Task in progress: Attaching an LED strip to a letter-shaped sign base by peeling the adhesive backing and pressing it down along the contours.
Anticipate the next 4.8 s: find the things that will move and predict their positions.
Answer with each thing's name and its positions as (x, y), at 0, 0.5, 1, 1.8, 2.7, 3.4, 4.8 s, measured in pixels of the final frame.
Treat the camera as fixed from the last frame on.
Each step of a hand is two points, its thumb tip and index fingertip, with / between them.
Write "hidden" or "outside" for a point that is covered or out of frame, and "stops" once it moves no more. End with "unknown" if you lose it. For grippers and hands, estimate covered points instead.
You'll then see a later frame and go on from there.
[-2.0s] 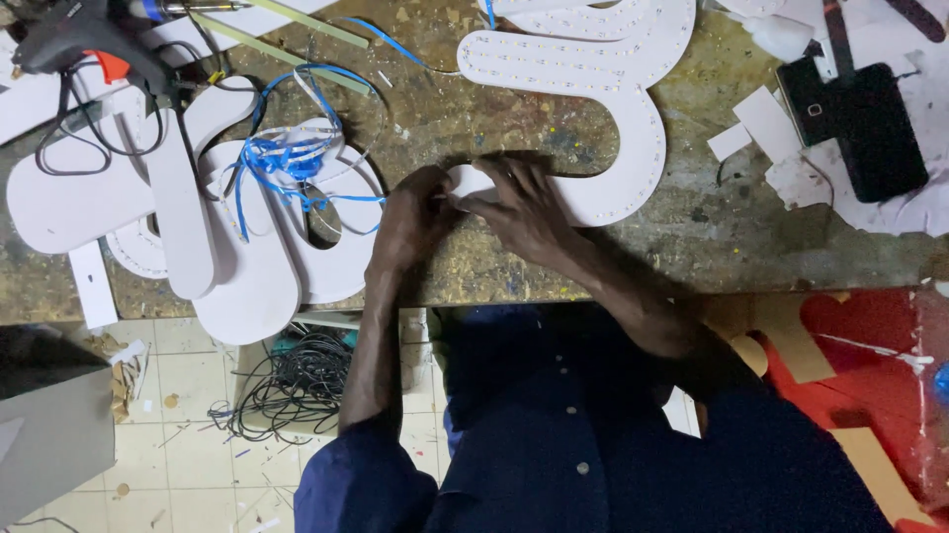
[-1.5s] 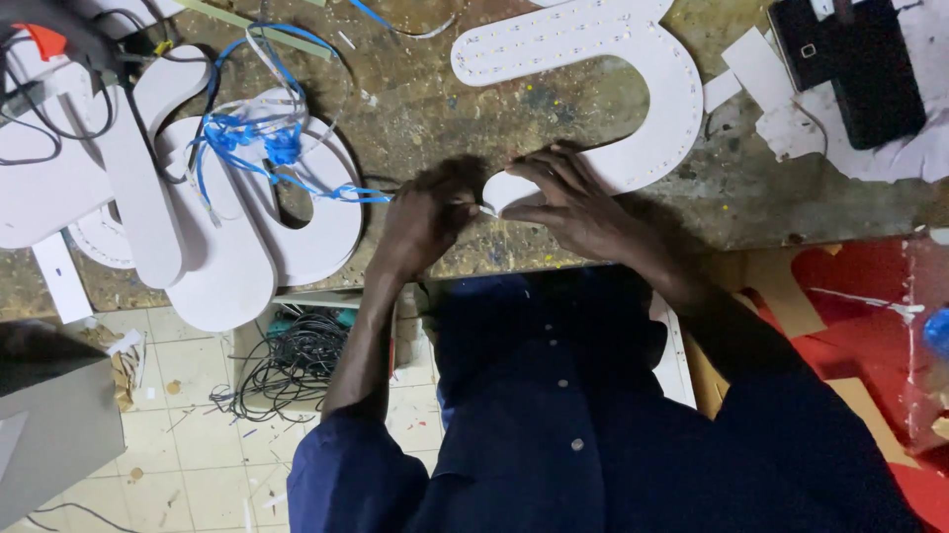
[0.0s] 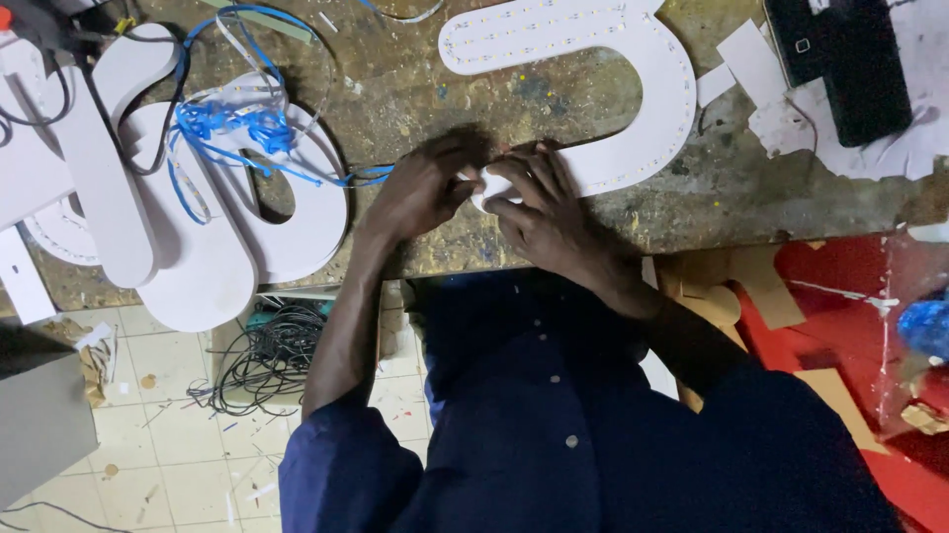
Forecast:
white m-shaped sign base: (608, 21) (608, 21) (587, 18) (588, 20) (585, 9) (586, 20) (583, 33)
LED strip with blue backing: (274, 148) (275, 141) (280, 136) (292, 131) (358, 128) (413, 129) (434, 148)
left hand: (481, 186)/(481, 173) (477, 170)/(481, 160) (476, 185)/(484, 180) (497, 173)/(502, 170) (573, 105)/(580, 114) (523, 216)/(503, 171) (475, 195)/(475, 183)
right hand: (499, 205)/(492, 208) (489, 213)/(480, 204) (493, 224)/(481, 217) (492, 227)/(468, 218) (489, 224)/(479, 213) (502, 168)/(507, 168) (528, 175)/(514, 176)

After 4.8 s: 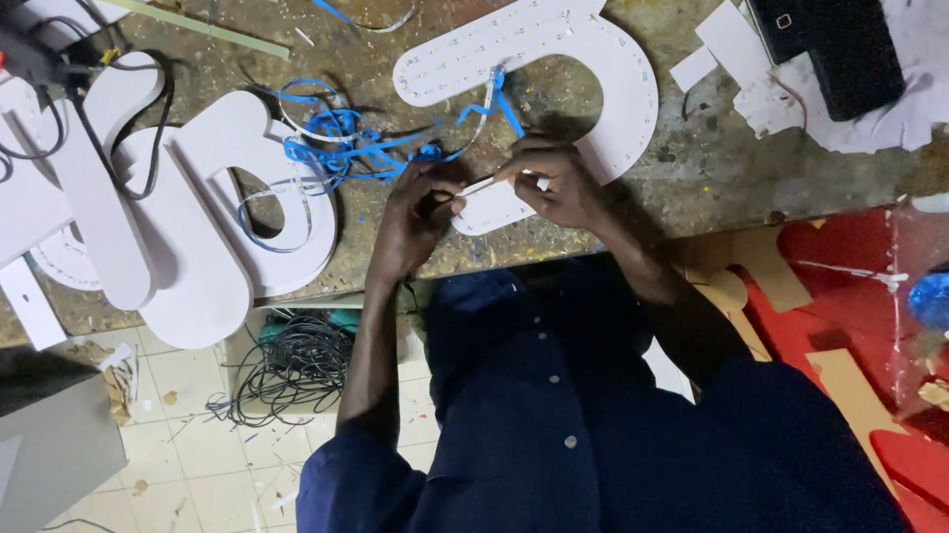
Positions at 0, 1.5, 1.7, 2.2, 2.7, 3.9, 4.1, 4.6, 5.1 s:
white m-shaped sign base: (556, 27) (556, 27) (556, 27) (556, 27) (556, 27) (524, 44) (518, 52) stops
LED strip with blue backing: (415, 155) (412, 158) (412, 159) (410, 153) (425, 155) (636, 133) (580, 128) (554, 130) (550, 128)
left hand: (461, 199)/(460, 187) (448, 206)/(465, 200) (451, 211)/(467, 208) (454, 218)/(469, 200) (469, 232)/(467, 185) (454, 219)/(438, 191) (449, 221)/(439, 190) (446, 224)/(433, 185) (443, 221)/(432, 187)
right hand: (511, 176)/(497, 178) (510, 183)/(500, 184) (508, 184)/(499, 186) (508, 180)/(499, 187) (504, 185)/(502, 182) (806, 69)/(821, 7) (617, 149)/(622, 96) (463, 199)/(466, 194) (471, 189)/(464, 174)

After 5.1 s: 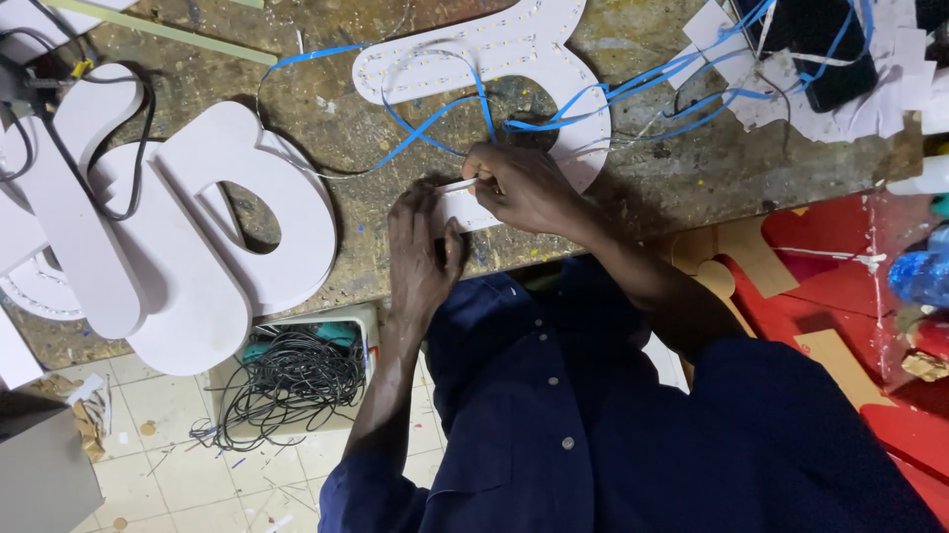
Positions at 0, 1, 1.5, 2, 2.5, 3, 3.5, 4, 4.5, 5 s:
white m-shaped sign base: (513, 47) (513, 47) (513, 47) (513, 47) (513, 47) (577, 102) (588, 108) stops
LED strip with blue backing: (556, 124) (574, 113) (570, 115) (566, 115) (584, 98) (680, 72) (690, 76) (693, 86) (689, 98) (690, 106)
left hand: (452, 223)/(439, 189) (493, 205)/(477, 184) (517, 175)/(501, 174) (538, 178)/(526, 150) (556, 231)/(531, 188) (475, 242)/(521, 195) (501, 216)/(478, 172) (500, 216)/(464, 155) (498, 211)/(465, 151) (499, 216)/(492, 178)
right hand: (478, 190)/(470, 175) (531, 174)/(530, 169) (539, 172)/(540, 163) (539, 166)/(537, 163) (506, 167)/(505, 152) outside (528, 212)/(524, 206) (525, 219)/(516, 210) stops

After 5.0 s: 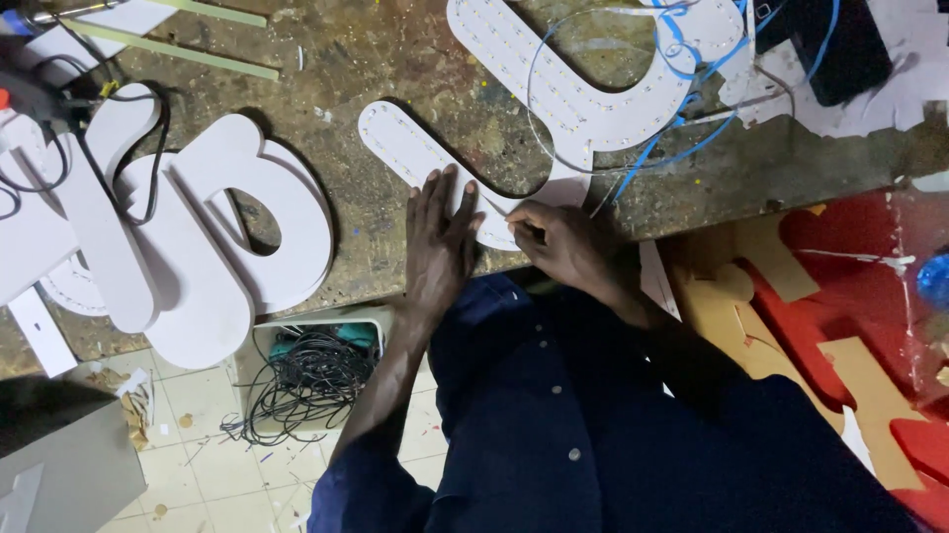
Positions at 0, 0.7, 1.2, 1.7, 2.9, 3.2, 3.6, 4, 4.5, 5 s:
white m-shaped sign base: (569, 114) (569, 114) (569, 114) (569, 114) (569, 114) (569, 114) (569, 114) (563, 115) (520, 130) (497, 137)
LED strip with blue backing: (670, 107) (677, 102) (676, 95) (680, 78) (677, 80) (682, 83) (687, 89) (687, 77) (642, 101) (635, 100)
left hand: (485, 220)/(477, 184) (495, 235)/(489, 200) (515, 247)/(492, 200) (528, 248)/(496, 199) (530, 253)/(498, 196) (529, 254)/(512, 205) (520, 225)/(502, 209) (530, 215)/(507, 201) (484, 215)/(484, 215) (503, 211)/(476, 212)
right hand: (514, 225)/(508, 214) (509, 218)/(506, 213) (513, 208)/(530, 210) (516, 214)/(525, 216) (529, 203)/(534, 204) (526, 204)/(537, 206) (530, 203)/(527, 191) (554, 181)/(548, 161) (519, 201)/(517, 205) (509, 192)/(519, 189)

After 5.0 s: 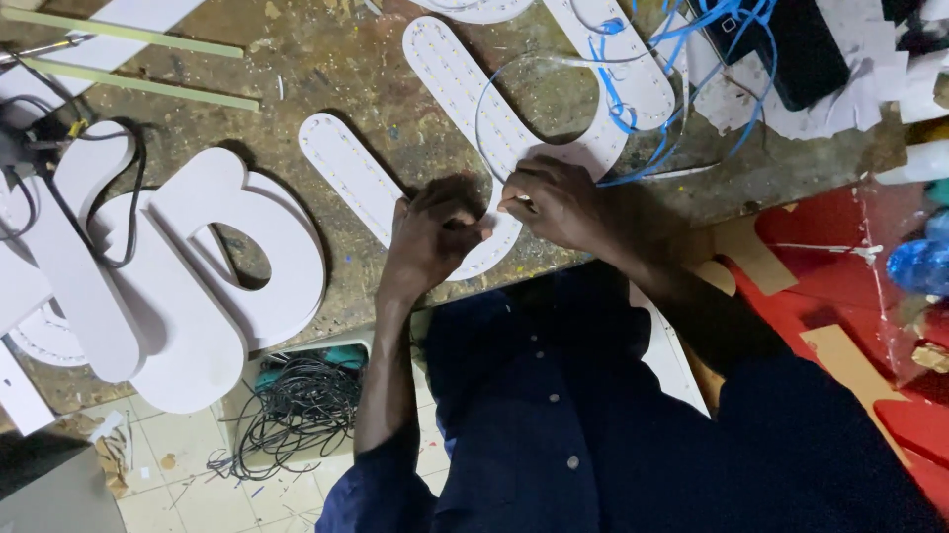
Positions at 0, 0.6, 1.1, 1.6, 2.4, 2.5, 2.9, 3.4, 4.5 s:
LED strip with blue backing: (623, 111) (608, 110) (612, 116) (629, 99) (642, 111) stops
left hand: (502, 226)/(474, 229) (474, 235)/(453, 244) (485, 221)/(469, 223) (480, 222)/(469, 224) (490, 215)/(473, 218) (492, 214)/(474, 213) (495, 208)/(474, 208) (493, 203)/(484, 208) (501, 199)/(501, 193)
right hand: (502, 206)/(512, 202) (595, 114)/(589, 112) (523, 215)/(514, 207) outside (502, 170)/(507, 184) (501, 170)/(508, 184) (509, 180)/(511, 191) (520, 186)/(514, 197) (528, 190)/(533, 195)

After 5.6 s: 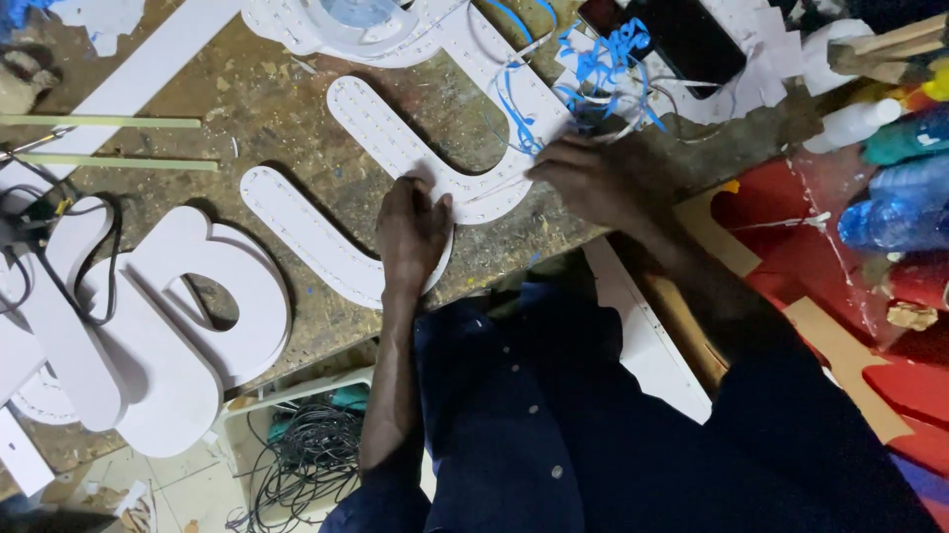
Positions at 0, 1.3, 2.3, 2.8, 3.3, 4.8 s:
white m-shaped sign base: (415, 166) (388, 177) (388, 181) (388, 181) (390, 171) (347, 152)
LED strip with blue backing: (556, 111) (557, 136) (555, 132) (564, 128) (588, 116) (518, 169)
left hand: (448, 200)/(426, 191) (447, 236)/(433, 213) (454, 239)/(441, 210) (452, 239)/(444, 215) (461, 235)/(457, 202) (374, 249)/(366, 215)
right hand: (543, 182)/(530, 177) (489, 212)/(477, 222) (487, 206)/(487, 212) (515, 178)/(502, 184) unknown

